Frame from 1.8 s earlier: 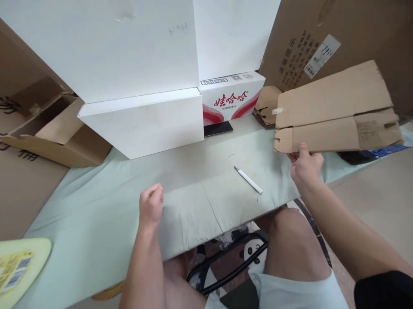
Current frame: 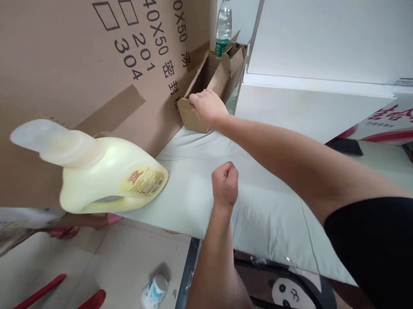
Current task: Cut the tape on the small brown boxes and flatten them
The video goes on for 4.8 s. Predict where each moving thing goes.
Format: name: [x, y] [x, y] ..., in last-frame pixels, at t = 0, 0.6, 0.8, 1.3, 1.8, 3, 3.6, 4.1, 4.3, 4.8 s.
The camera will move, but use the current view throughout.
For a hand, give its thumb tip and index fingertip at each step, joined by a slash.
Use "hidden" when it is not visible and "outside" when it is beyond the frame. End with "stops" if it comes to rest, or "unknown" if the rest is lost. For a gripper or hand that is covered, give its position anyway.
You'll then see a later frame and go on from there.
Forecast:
small brown cardboard box: [205, 94] [269, 158] [299, 170] [317, 169] [323, 168] [337, 182] [335, 183] [339, 182] stops
left hand: [236, 171]/[229, 181] [257, 177]/[254, 176] [298, 182]/[283, 151] [309, 185]/[290, 154] [283, 173]/[260, 147] [290, 167]/[279, 159] [292, 168]/[277, 164] stops
right hand: [193, 108]/[190, 108] [301, 192]/[287, 199] [337, 223]/[324, 227] [349, 217]/[349, 211] [388, 213]/[395, 212] outside outside/[412, 210] outside outside outside

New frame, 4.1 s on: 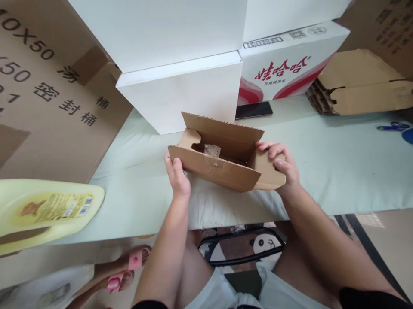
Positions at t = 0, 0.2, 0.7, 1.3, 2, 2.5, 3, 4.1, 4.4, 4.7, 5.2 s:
small brown cardboard box: [221, 155] [221, 155] [221, 155] [221, 155] [220, 155] [220, 155] [221, 155] [221, 155] [213, 146] [214, 135] [230, 142]
left hand: [175, 158]/[178, 155] [175, 158]/[178, 155] [175, 158]/[178, 156] [175, 158]/[178, 156] [175, 158]/[178, 157] [175, 158]/[178, 156] [174, 157]/[178, 155] [174, 158]/[177, 155] [171, 154]/[165, 147] [174, 171]/[175, 166] [183, 169]/[185, 167]
right hand: [271, 160]/[269, 160] [271, 159]/[269, 160] [272, 160]/[269, 160] [272, 159]/[269, 160] [272, 160]/[270, 160] [272, 159]/[270, 160] [271, 159]/[270, 160] [272, 160]/[270, 161] [264, 147]/[264, 140] [250, 154]/[253, 157] [257, 152]/[255, 151]

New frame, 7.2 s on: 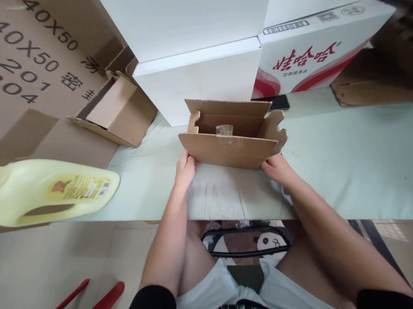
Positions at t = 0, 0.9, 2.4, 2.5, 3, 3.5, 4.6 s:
left hand: [192, 158]/[196, 154] [199, 161]/[195, 151] [200, 161]/[196, 153] [200, 161]/[196, 153] [194, 153]/[190, 145] [187, 150]/[184, 138] [191, 154]/[200, 151]
right hand: [257, 158]/[250, 156] [256, 165]/[249, 160] [258, 157]/[257, 158] [258, 157]/[257, 158] [264, 148]/[261, 136] [283, 147]/[281, 118] [260, 158]/[253, 153]

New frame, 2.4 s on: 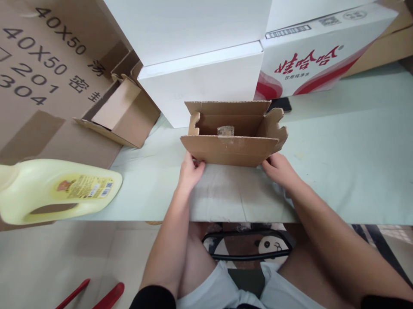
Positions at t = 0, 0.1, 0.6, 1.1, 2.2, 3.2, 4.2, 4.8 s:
small brown cardboard box: [230, 137] [230, 137] [231, 132] [236, 133] [231, 144] [234, 156] [231, 155] [225, 157]
left hand: [202, 163]/[198, 154] [202, 163]/[198, 155] [196, 155]/[192, 147] [189, 152]/[187, 139] [194, 156]/[202, 152] [198, 158]/[199, 150] [194, 157]/[198, 150] [180, 151]/[182, 139]
right hand: [260, 159]/[259, 160] [260, 159]/[259, 160] [266, 151]/[263, 139] [285, 149]/[283, 121] [261, 161]/[254, 155] [267, 160]/[269, 140] [264, 155]/[267, 138] [246, 183]/[255, 158]

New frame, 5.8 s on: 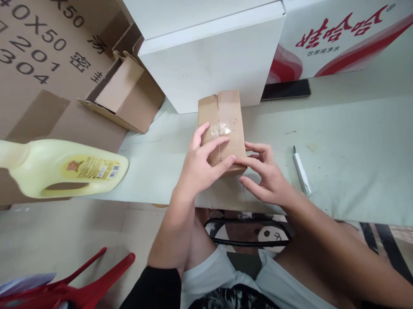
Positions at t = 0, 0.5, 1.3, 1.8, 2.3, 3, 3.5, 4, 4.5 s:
small brown cardboard box: [221, 133] [246, 144] [243, 135] [234, 133] [248, 140] [263, 155] [260, 154] [266, 150] [235, 116]
white craft knife: [301, 171] [301, 171] [301, 171] [287, 166] [404, 122] [353, 137] [331, 141] [406, 134] [292, 146]
left hand: [236, 159]/[229, 142] [232, 167]/[235, 145] [223, 159]/[227, 144] [210, 156]/[220, 138] [225, 165]/[234, 146] [252, 178]/[261, 163] [250, 177]/[259, 164] [247, 173]/[253, 158] [207, 153]/[193, 120]
right hand: [241, 177]/[232, 161] [250, 163]/[238, 152] [278, 148]/[272, 138] [283, 157]/[280, 148] [346, 118]/[374, 90] [288, 141]/[288, 145] [276, 151]/[279, 157] [318, 142]/[323, 147] [286, 148]/[281, 135]

